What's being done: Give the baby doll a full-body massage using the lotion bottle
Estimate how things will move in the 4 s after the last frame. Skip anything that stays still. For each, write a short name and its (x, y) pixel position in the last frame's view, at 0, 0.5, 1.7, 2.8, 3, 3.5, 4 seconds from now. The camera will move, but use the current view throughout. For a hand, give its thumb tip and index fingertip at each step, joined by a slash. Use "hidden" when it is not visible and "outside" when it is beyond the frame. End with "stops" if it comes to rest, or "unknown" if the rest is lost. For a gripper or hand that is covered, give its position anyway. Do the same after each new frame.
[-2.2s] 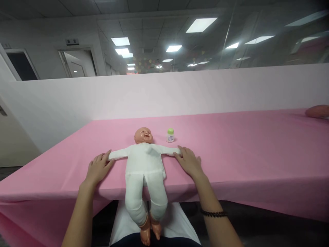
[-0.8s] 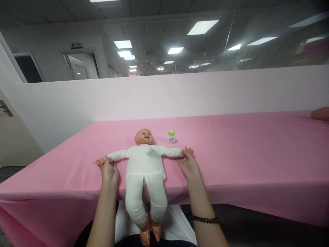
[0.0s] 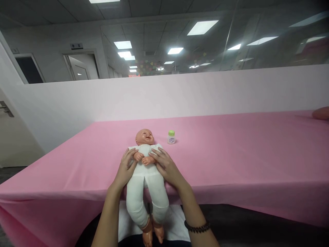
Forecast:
left hand: (138, 160)/(139, 151) (114, 156)/(115, 153) (131, 157)/(128, 150) (112, 156)/(109, 153) (121, 155)/(114, 148) (138, 162)/(135, 155) (114, 157)/(111, 154)
right hand: (157, 163)/(148, 154) (178, 148)/(181, 143) (157, 159)/(156, 149) (182, 151)/(185, 146) (167, 154)/(171, 145) (157, 164)/(152, 154) (180, 151)/(183, 146)

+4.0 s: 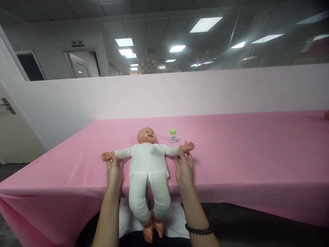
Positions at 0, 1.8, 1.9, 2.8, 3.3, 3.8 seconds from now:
right hand: (181, 150)/(184, 145) (177, 151)/(180, 144) (179, 151)/(182, 145) (164, 155)/(166, 145) (156, 162)/(152, 153) (180, 151)/(183, 145)

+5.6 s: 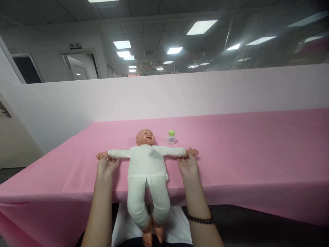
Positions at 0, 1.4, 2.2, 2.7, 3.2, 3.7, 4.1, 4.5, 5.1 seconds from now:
left hand: (113, 154)/(109, 152) (126, 144)/(125, 142) unknown
right hand: (188, 150)/(190, 146) (168, 143)/(168, 137) (190, 151)/(188, 146) (187, 150)/(188, 147) (186, 153)/(187, 149) (186, 151)/(187, 149) stops

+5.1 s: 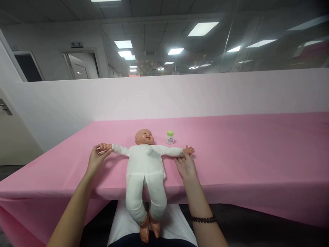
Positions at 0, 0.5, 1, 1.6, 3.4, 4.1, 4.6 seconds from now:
left hand: (112, 150)/(106, 146) (129, 136)/(126, 131) (131, 136)/(130, 137) (122, 172)/(125, 169) unknown
right hand: (181, 151)/(185, 148) (167, 134)/(170, 126) (160, 135)/(161, 133) (173, 171)/(171, 170) (171, 166)/(169, 161) (158, 135)/(159, 137) (171, 150)/(170, 141)

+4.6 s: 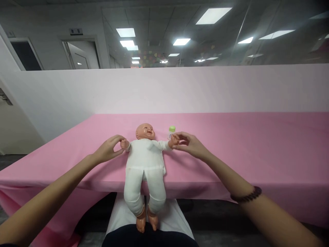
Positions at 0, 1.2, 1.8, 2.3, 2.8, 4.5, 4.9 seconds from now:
left hand: (124, 147)/(126, 142) (134, 132)/(132, 132) (114, 135)/(113, 135) (105, 151)/(99, 152) (146, 232)/(144, 208) (89, 176)/(89, 177) unknown
right hand: (173, 146)/(171, 136) (159, 134)/(161, 138) (183, 132)/(183, 131) (185, 143)/(186, 142) (182, 144)/(184, 141) (184, 137)/(186, 132) (185, 143)/(186, 143)

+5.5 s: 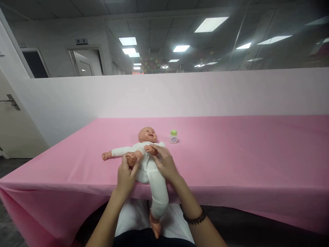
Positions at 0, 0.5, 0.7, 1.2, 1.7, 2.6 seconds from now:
left hand: (138, 159)/(134, 158) (111, 203)/(105, 193) (115, 218)/(109, 210) (140, 169)/(135, 161) (124, 190)/(116, 185) (143, 168)/(137, 161)
right hand: (153, 155)/(149, 145) (185, 146)/(189, 141) (188, 151)/(190, 146) (155, 153)/(153, 144) (180, 147)/(185, 141) (153, 155)/(152, 146)

